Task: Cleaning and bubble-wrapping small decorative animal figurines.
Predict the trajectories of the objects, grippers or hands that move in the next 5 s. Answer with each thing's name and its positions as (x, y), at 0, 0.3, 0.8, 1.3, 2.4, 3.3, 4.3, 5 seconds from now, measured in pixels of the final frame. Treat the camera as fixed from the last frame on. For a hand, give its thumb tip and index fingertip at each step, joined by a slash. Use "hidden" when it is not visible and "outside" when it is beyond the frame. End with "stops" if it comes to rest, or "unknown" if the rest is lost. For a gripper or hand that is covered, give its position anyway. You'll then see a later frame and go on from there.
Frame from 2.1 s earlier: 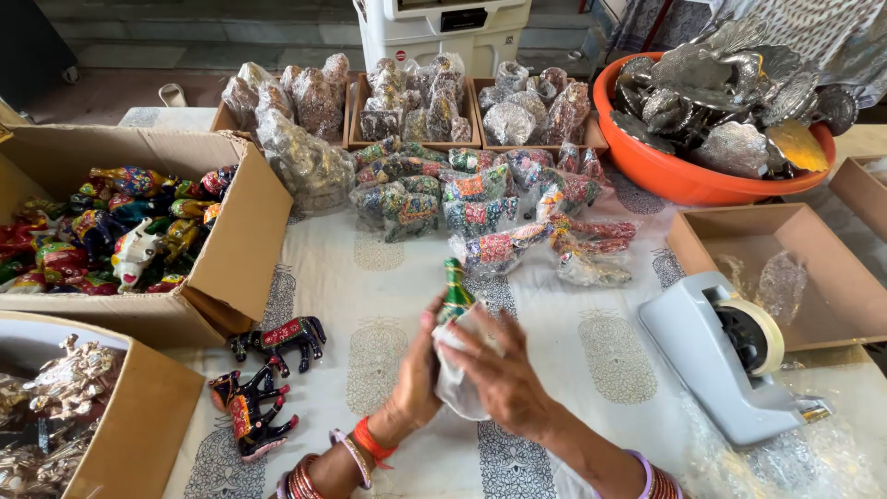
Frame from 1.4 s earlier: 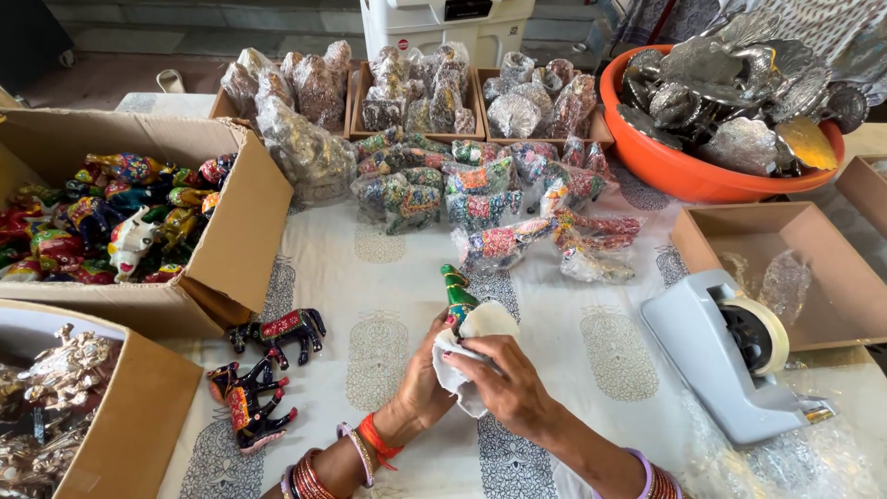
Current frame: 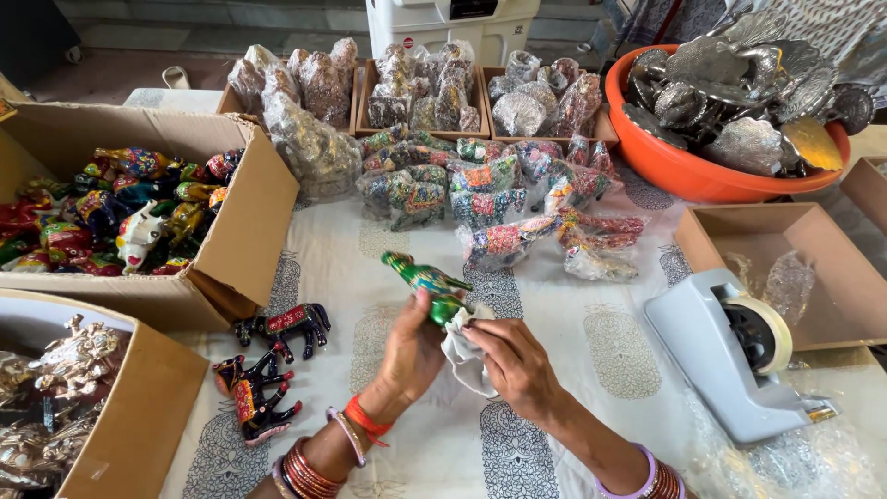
green painted horse figurine: (435, 286) (437, 289) (435, 298) (438, 307) (445, 310) (439, 308) (434, 297) (442, 299)
white cleaning cloth: (467, 349) (486, 328) (486, 319) (483, 340) (480, 353) (493, 335) (479, 347) (487, 324)
left hand: (418, 290)/(441, 284) (424, 290)/(434, 279) (441, 304)/(439, 295) (443, 307)/(453, 304) (439, 309)/(458, 297) (468, 330)/(458, 298) (453, 321)/(431, 279) (456, 326)/(432, 268)
right hand: (483, 351)/(469, 327) (473, 359)/(457, 346) (474, 361)/(458, 348) (475, 363)/(461, 354) (486, 342)/(482, 338) (509, 342)/(493, 332) (495, 344)/(481, 331) (499, 332)/(481, 312)

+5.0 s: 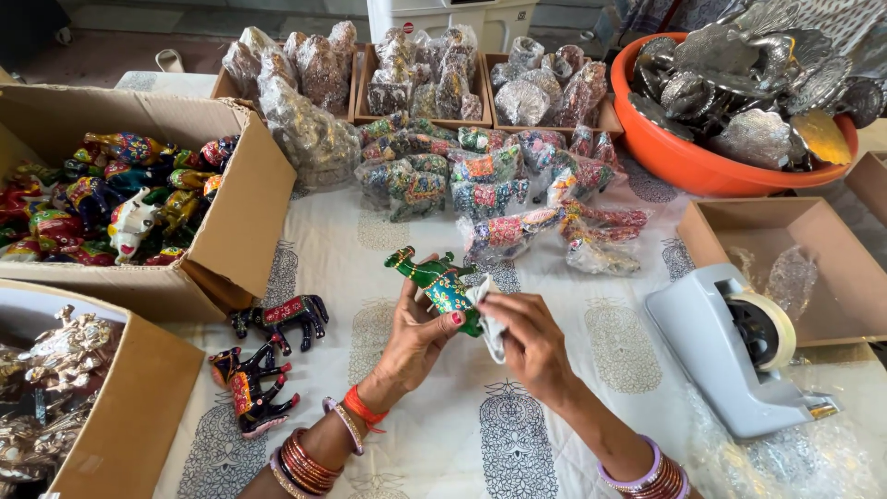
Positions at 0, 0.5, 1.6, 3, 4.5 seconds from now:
green painted horse figurine: (443, 290) (459, 296) (461, 294) (457, 291) (459, 299)
white cleaning cloth: (489, 316) (500, 327) (501, 330) (497, 322) (500, 331)
left hand: (458, 317)/(434, 258) (470, 332)/(450, 259) (470, 332)/(459, 288) (465, 327)/(460, 279) (475, 334)/(466, 282)
right hand: (502, 324)/(484, 304) (509, 325)/(494, 289) (513, 320)/(497, 289) (505, 322)/(498, 291) (510, 316)/(504, 296)

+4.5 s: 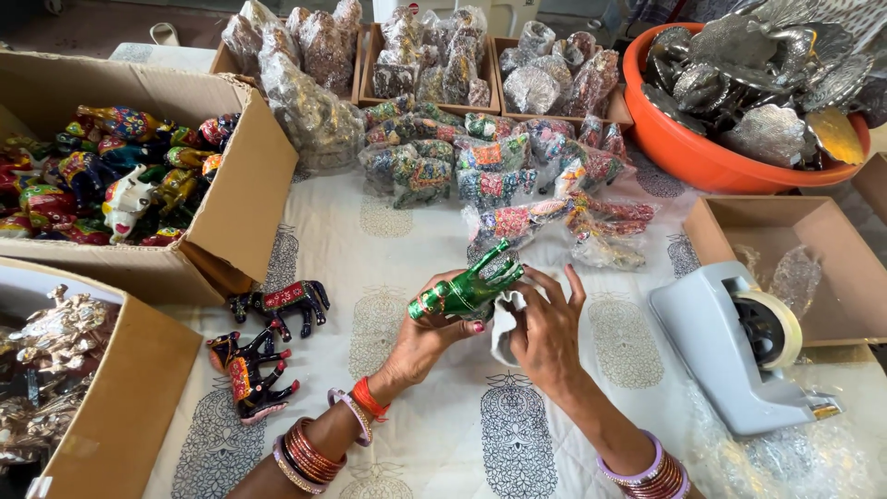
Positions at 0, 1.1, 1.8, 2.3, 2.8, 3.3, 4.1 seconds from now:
green painted horse figurine: (464, 292) (452, 285) (453, 283) (458, 281) (460, 281) (482, 307) (477, 308)
white cleaning cloth: (504, 326) (495, 328) (534, 289) (489, 339) (485, 333) (502, 303) (491, 318)
left hand: (479, 328)/(471, 276) (474, 320)/(463, 266) (455, 304)/(461, 268) (445, 285)/(465, 264) (445, 283)/(460, 267) (468, 299)/(481, 296) (459, 295)/(473, 291)
right hand: (515, 311)/(510, 290) (501, 324)/(502, 295) (550, 290)/(546, 268) (493, 330)/(487, 311) (497, 337)/(485, 317) (509, 327)/(495, 301) (510, 332)/(492, 316)

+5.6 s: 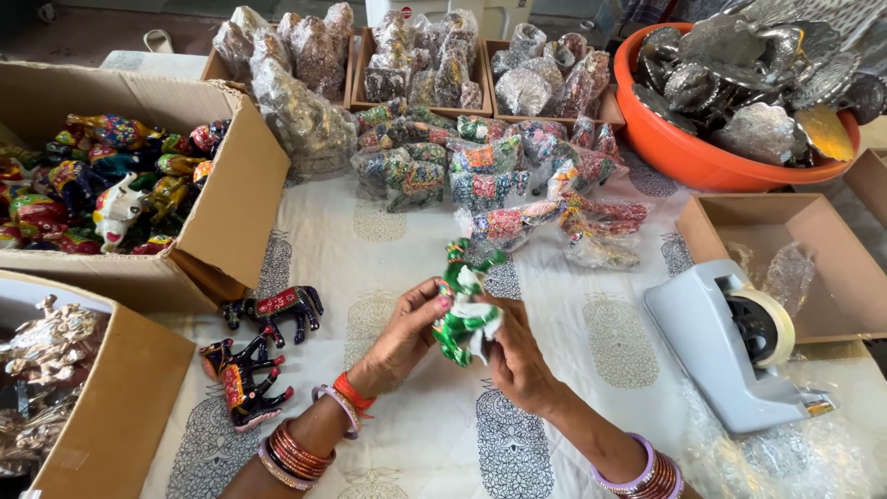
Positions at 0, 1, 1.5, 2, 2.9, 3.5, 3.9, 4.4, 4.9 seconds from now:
green painted horse figurine: (466, 305) (483, 324) (469, 324) (472, 321) (448, 303) (446, 304) (435, 281) (440, 285) (450, 294)
white cleaning cloth: (475, 319) (504, 288) (509, 290) (503, 293) (484, 298) (474, 305) (459, 310) (460, 304) (470, 303)
left hand: (447, 298)/(457, 294) (470, 319)/(489, 298) (467, 314)/(488, 281) (469, 318)/(487, 285) (440, 291)/(458, 267) (437, 290)/(454, 270) (424, 282)/(435, 255) (432, 296)/(451, 275) (434, 288)/(466, 284)
right hand: (497, 340)/(476, 300) (516, 315)/(508, 264) (528, 308)/(522, 258) (512, 320)/(513, 274) (501, 328)/(494, 276) (497, 338)/(481, 281) (479, 344)/(463, 304) (473, 347)/(464, 308) (483, 342)/(470, 307)

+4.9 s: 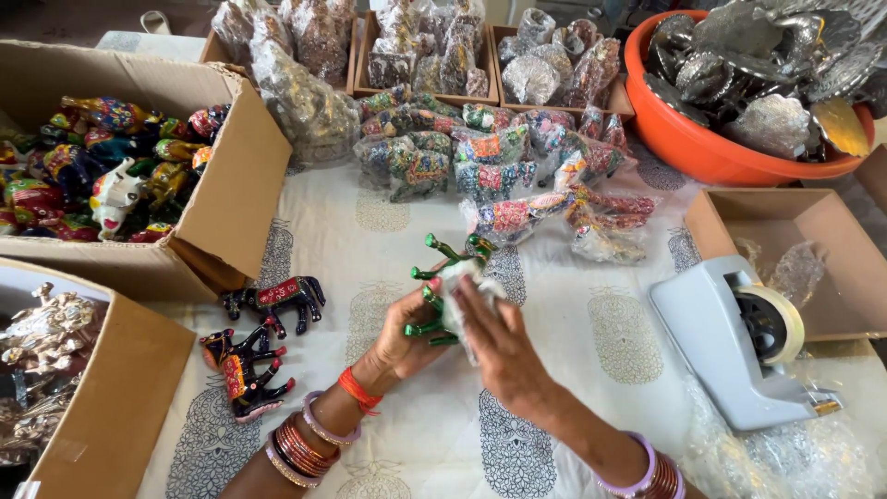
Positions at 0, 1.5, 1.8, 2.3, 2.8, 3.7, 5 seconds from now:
green painted horse figurine: (448, 287) (462, 296) (446, 278) (445, 268) (449, 266) (439, 254) (440, 257)
white cleaning cloth: (468, 297) (494, 268) (476, 280) (475, 285) (484, 272) (468, 278) (452, 369)
left hand: (431, 281)/(464, 277) (421, 276)/(469, 283) (434, 285)/(451, 283) (437, 287)/(447, 268) (438, 295)/(438, 261) (428, 283)/(416, 243) (419, 275)/(419, 255)
right hand: (481, 336)/(468, 300) (505, 308)/(488, 262) (484, 329)/(457, 295) (477, 336)/(456, 297) (491, 330)/(472, 288) (493, 328)/(465, 297) (463, 376)/(440, 367)

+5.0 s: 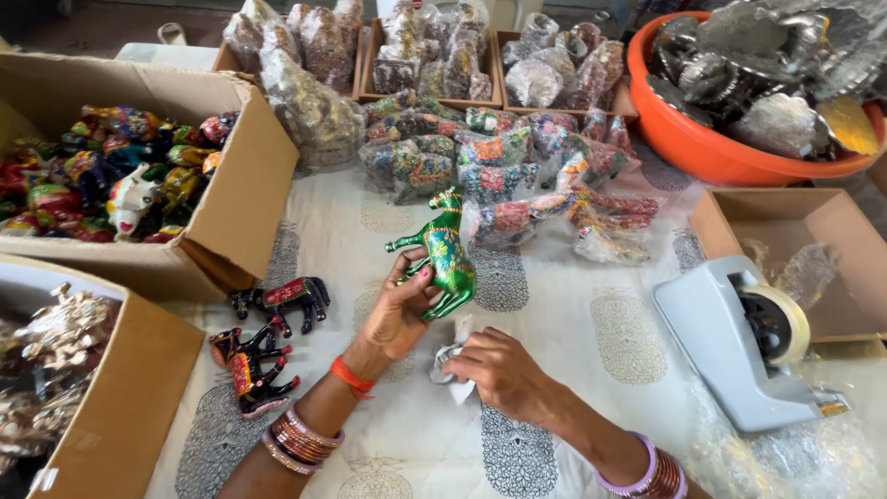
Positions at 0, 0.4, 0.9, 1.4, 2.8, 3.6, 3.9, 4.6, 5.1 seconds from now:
green painted horse figurine: (445, 255) (465, 319) (451, 337) (401, 298) stops
white cleaning cloth: (456, 362) (570, 323) (623, 329) (706, 296) (706, 296) (706, 296) (706, 296) (706, 296) hidden
clear bubble wrap sheet: (786, 453) (786, 453) (786, 453) (786, 453) (797, 465) (752, 449) (730, 456) (827, 455) (613, 302)
left hand: (424, 272)/(425, 253) (444, 299)/(444, 291) (400, 312)/(390, 289) (374, 311)/(373, 289) (808, 395)/(800, 399) (778, 349)/(853, 362) (814, 393)/(823, 401) outside/(881, 352) (548, 226)/(550, 193)
right hand: (467, 371)/(444, 361) (566, 308)/(557, 299) (621, 318)/(603, 300) (825, 430)/(800, 406) (854, 424)/(867, 415) outside outside outside (661, 180)/(661, 166)

